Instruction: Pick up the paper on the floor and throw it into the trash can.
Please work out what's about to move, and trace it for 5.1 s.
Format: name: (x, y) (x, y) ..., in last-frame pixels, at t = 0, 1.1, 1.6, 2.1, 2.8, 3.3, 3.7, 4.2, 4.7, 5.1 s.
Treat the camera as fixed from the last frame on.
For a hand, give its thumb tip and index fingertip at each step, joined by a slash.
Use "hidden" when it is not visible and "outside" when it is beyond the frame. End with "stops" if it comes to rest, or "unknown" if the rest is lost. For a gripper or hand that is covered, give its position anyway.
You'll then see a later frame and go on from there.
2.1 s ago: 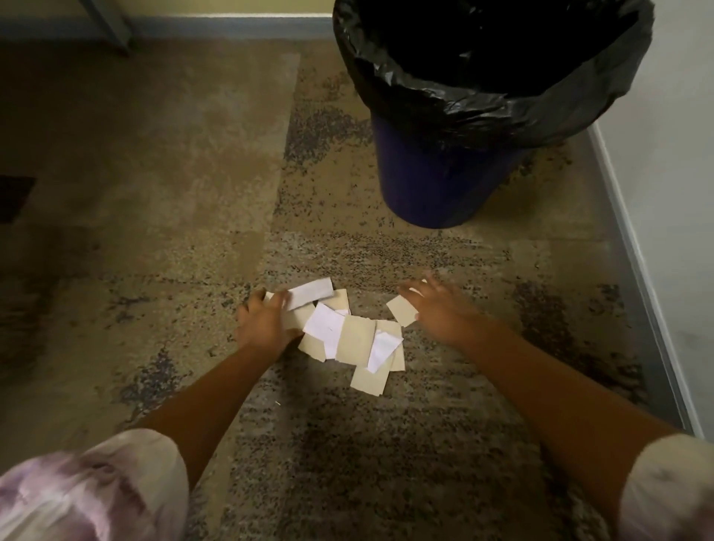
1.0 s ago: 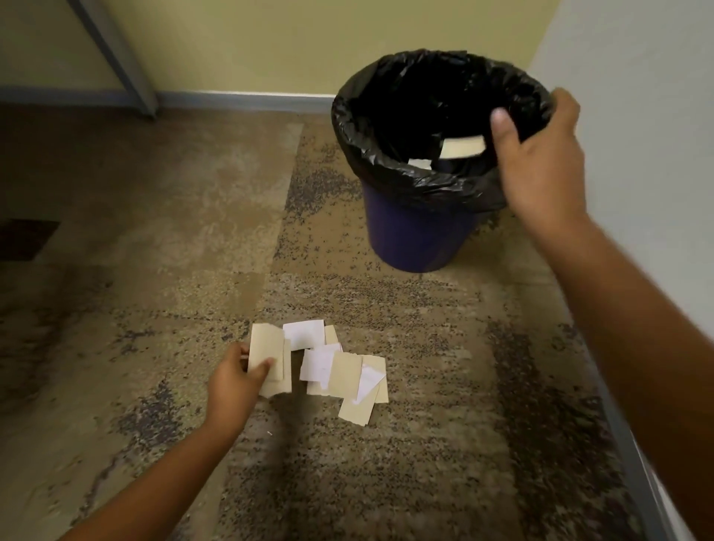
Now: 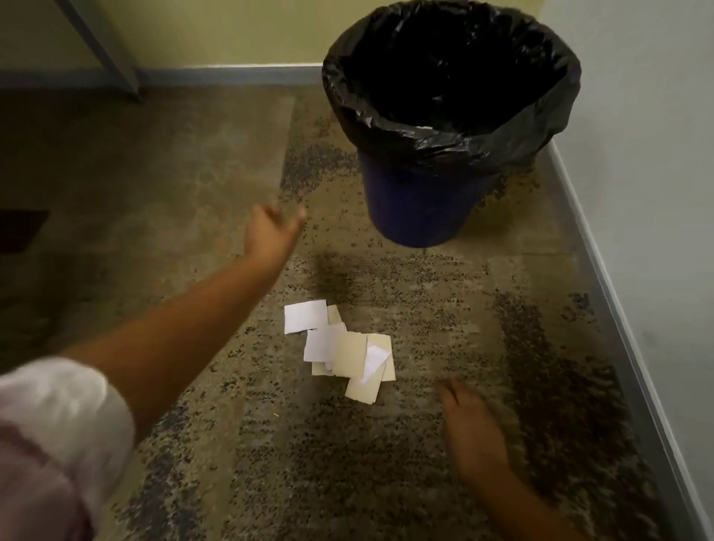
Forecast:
bunch of white and beige paper scraps: (369, 373) (394, 380) (422, 272) (482, 68) hidden hidden hidden hidden hidden hidden
bunch of white paper pieces: (317, 332) (327, 340) (335, 346) (327, 328) (356, 10) hidden hidden hidden hidden hidden
bunch of beige paper pieces: (350, 354) (350, 354) (350, 354) (350, 354) (350, 354) (350, 354) (351, 355) (349, 362) (358, 182) outside
bunch of beige paper pieces: (334, 315) (334, 315) (334, 315) (334, 315) (334, 315) (334, 315) (329, 334) (335, 351) (328, 367) (317, 303)
left hand: (306, 213)/(281, 211) (340, 370)/(320, 308) (335, 362)/(334, 319) (315, 335)/(325, 310) outside (316, 98)/(310, 98) (324, 327)/(321, 311) (336, 331)/(325, 324) (323, 357)/(316, 354) (308, 319)/(290, 306)
right hand: (454, 415)/(436, 368) (392, 385)/(396, 385) (431, 275)/(427, 268) (468, 43)/(448, 79) (394, 420)/(407, 367) (396, 415)/(403, 367) (366, 372)/(383, 330) (367, 362)/(374, 344) (423, 284)/(429, 290) (509, 33)/(506, 55)

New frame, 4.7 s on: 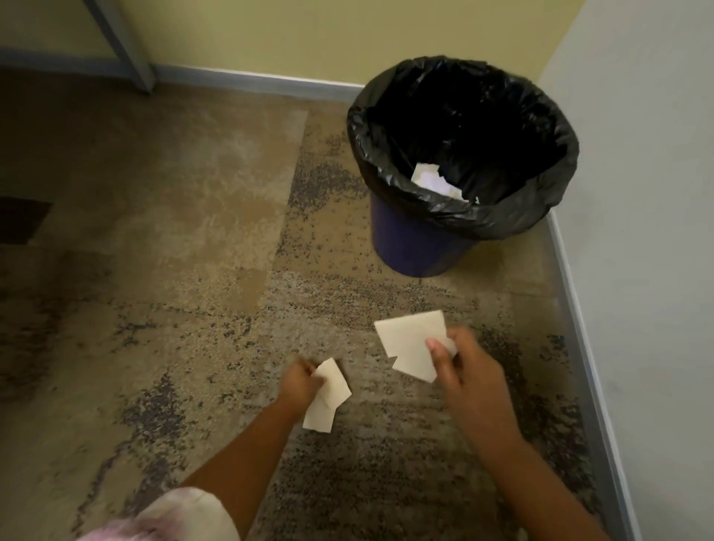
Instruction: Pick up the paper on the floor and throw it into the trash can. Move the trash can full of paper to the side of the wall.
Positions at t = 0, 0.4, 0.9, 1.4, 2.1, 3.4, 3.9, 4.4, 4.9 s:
blue trash can with black liner: (455, 163) (455, 163) (455, 163) (351, 278) (341, 295) (341, 302) (340, 298) (348, 300) (343, 307)
bunch of beige paper pieces: (415, 342) (497, 162) hidden hidden hidden hidden hidden hidden hidden
bunch of beige paper pieces: (327, 394) (329, 340) (513, 44) hidden hidden hidden hidden hidden hidden
left hand: (319, 378)/(314, 376) (313, 348)/(298, 337) (434, 144)/(424, 136) (260, 186)/(224, 203) (200, 230)/(187, 257) (202, 238)/(189, 258) (201, 240)/(193, 258) (201, 235)/(187, 253) (199, 234)/(188, 255)
right hand: (426, 339)/(429, 341) (524, 140)/(519, 152) (492, 203)/(524, 208) (453, 279)/(459, 259) (440, 265)/(473, 267) (442, 263)/(467, 282) (442, 274)/(453, 284) (445, 272)/(467, 279) (405, 309)/(453, 321)

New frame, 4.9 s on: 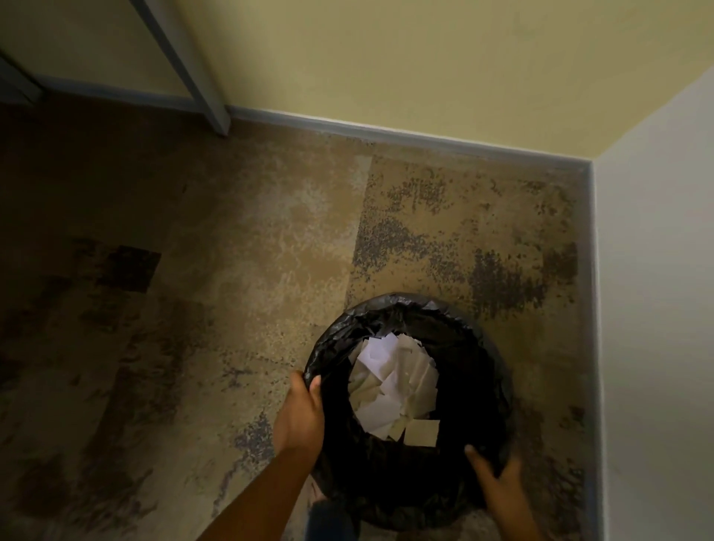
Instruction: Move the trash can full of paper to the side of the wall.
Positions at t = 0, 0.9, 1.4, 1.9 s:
blue trash can with black liner: (408, 409) (488, 221) (537, 149) (527, 146)
left hand: (315, 376)/(304, 381) (402, 203)/(392, 217) (459, 138)/(448, 154) (453, 143)/(443, 155)
right hand: (461, 442)/(495, 440) (546, 276)/(554, 271) (582, 206)/(590, 208) (572, 193)/(582, 198)

